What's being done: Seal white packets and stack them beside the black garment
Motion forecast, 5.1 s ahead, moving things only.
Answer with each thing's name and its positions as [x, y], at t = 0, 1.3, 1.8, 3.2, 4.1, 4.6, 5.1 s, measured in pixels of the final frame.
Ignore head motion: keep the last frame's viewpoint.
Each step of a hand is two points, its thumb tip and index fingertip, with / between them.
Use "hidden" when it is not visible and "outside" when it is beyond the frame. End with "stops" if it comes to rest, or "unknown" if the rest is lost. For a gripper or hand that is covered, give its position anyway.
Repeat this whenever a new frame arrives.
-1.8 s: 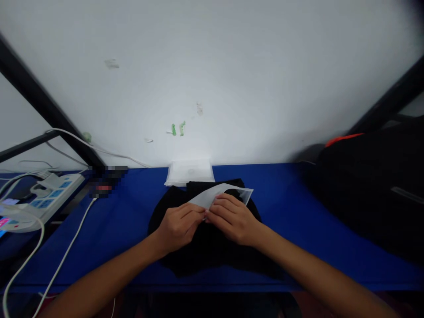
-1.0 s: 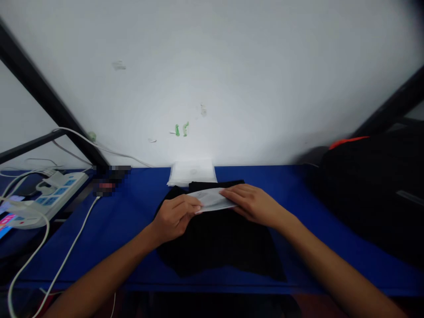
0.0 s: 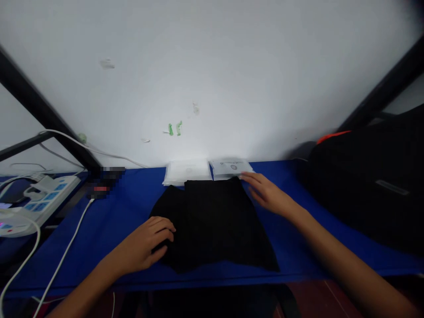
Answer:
black garment: [212, 223] [211, 206] [213, 214] [203, 213] [210, 215] [217, 212] [216, 210]
left hand: [164, 244]/[172, 245] [190, 187]/[190, 183] [182, 209]/[184, 207] [167, 188]/[158, 176] [184, 208]/[174, 208] [197, 219]/[200, 206] [202, 203]/[206, 198]
right hand: [250, 190]/[238, 178] [235, 182]/[227, 180] [250, 227]/[246, 224] [239, 237]/[229, 225] [244, 230]/[235, 220] [245, 228]/[235, 219] [229, 219]/[214, 207]

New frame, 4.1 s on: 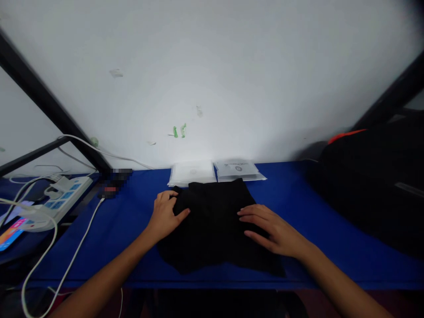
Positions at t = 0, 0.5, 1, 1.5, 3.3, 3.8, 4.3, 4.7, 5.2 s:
white translucent packet: [193, 172] [193, 172] [193, 172] [194, 173] [203, 185] [207, 187] [207, 191] [212, 193] [210, 202]
black garment: [212, 216] [219, 215] [217, 213] [224, 215] [218, 208] hidden hidden hidden hidden
left hand: [188, 210]/[179, 209] [201, 221]/[204, 208] [206, 204]/[210, 200] [183, 180]/[188, 182] [199, 212]/[215, 191] [199, 215]/[220, 194] [197, 212]/[219, 199] [195, 211]/[204, 211] [183, 215]/[191, 219]
right hand: [248, 233]/[239, 222] [249, 231]/[240, 222] [234, 221]/[218, 209] [254, 231]/[223, 212] [215, 201]/[206, 189] [209, 201]/[199, 191] unknown

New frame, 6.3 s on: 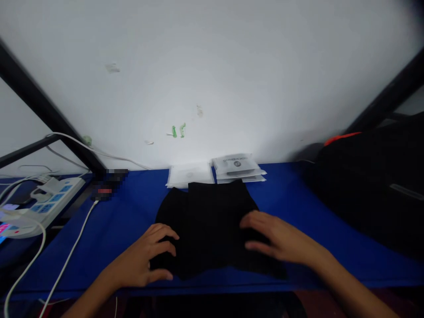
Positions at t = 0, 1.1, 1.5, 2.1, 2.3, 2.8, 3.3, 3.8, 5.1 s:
black garment: [214, 230] [213, 207] [219, 212] [212, 218] [212, 220] [206, 219] [219, 219] [215, 219] [223, 218]
left hand: [171, 274]/[174, 260] [191, 190]/[192, 187] [192, 213]/[192, 211] [168, 212]/[168, 215] [171, 222]/[172, 220] [163, 214]/[157, 213] [201, 218]/[199, 203] [190, 217]/[179, 215] [191, 186]/[191, 187]
right hand: [248, 239]/[241, 226] [238, 187]/[236, 184] [252, 207]/[253, 207] [248, 221]/[248, 221] [248, 224]/[248, 223] [251, 225]/[247, 222] [248, 235]/[242, 226] [251, 228]/[245, 221] [239, 231]/[227, 216]

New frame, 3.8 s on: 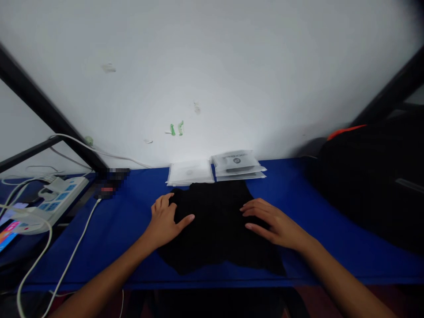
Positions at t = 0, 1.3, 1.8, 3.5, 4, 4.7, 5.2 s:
white translucent packet: [191, 173] [191, 173] [190, 173] [210, 191] [211, 194] [203, 199] [200, 202]
black garment: [213, 216] [222, 215] [223, 221] hidden hidden hidden hidden
left hand: [189, 214]/[178, 212] [189, 184]/[190, 185] [178, 182]/[182, 182] [209, 223]/[225, 200] [199, 218]/[214, 205] [188, 211]/[191, 214] [186, 215]/[191, 218]
right hand: [249, 226]/[243, 219] [237, 228]/[224, 213] [252, 235]/[223, 219] unknown

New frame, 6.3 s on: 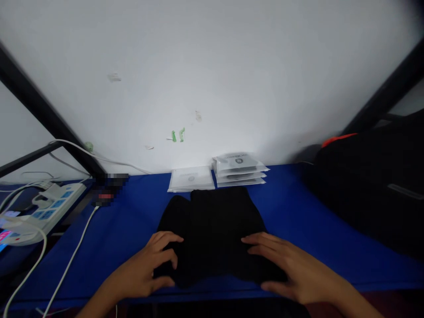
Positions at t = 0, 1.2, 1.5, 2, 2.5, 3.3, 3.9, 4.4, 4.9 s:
black garment: [213, 237] [218, 216] [219, 229] [215, 229] [212, 228] [222, 228] [218, 227] [223, 225] [219, 223]
left hand: [173, 285]/[174, 271] [192, 198]/[195, 196] [187, 226]/[189, 221] [176, 233]/[177, 233] [170, 231]/[167, 229] [210, 218]/[210, 218] [193, 217]/[182, 221] [203, 238]/[201, 222] [206, 222]/[203, 217]
right hand: [266, 286]/[249, 256] [250, 194]/[243, 191] [263, 240]/[257, 239] [254, 237]/[249, 236] [255, 234]/[248, 230] [252, 238]/[238, 228] [256, 243]/[246, 223] [258, 238]/[250, 223] [236, 233]/[226, 214]

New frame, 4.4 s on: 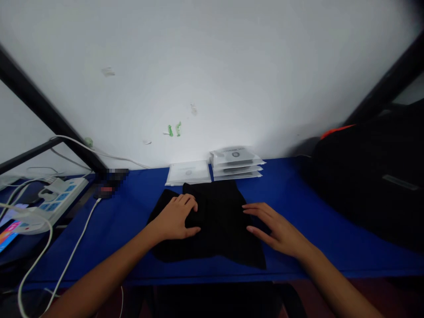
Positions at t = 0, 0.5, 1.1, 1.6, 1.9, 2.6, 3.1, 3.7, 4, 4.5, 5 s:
white translucent packet: [189, 173] [189, 173] [189, 173] [189, 173] [189, 173] [189, 173] [186, 179] [189, 186] [196, 191] [195, 194] [198, 189]
black garment: [215, 215] [211, 213] [205, 210] [198, 202] [202, 207] [203, 198] [205, 205] [202, 206] [204, 212] hidden hidden
left hand: [198, 228]/[196, 213] [200, 213]/[198, 208] [191, 217]/[198, 210] [186, 212]/[193, 203] [199, 229]/[197, 207] [184, 184]/[185, 182] [173, 188]/[181, 176] [182, 216]/[198, 193] [189, 225]/[208, 193] [180, 210]/[190, 200] [183, 207]/[187, 213]
right hand: [250, 228]/[242, 214] [228, 222]/[218, 205] [223, 217]/[205, 199] [218, 216]/[200, 196] [213, 214]/[199, 197] [217, 205]/[207, 201] [218, 213]/[200, 208] [209, 208]/[194, 198] [203, 203]/[192, 195] [198, 207]/[192, 197] [194, 207]/[191, 208]

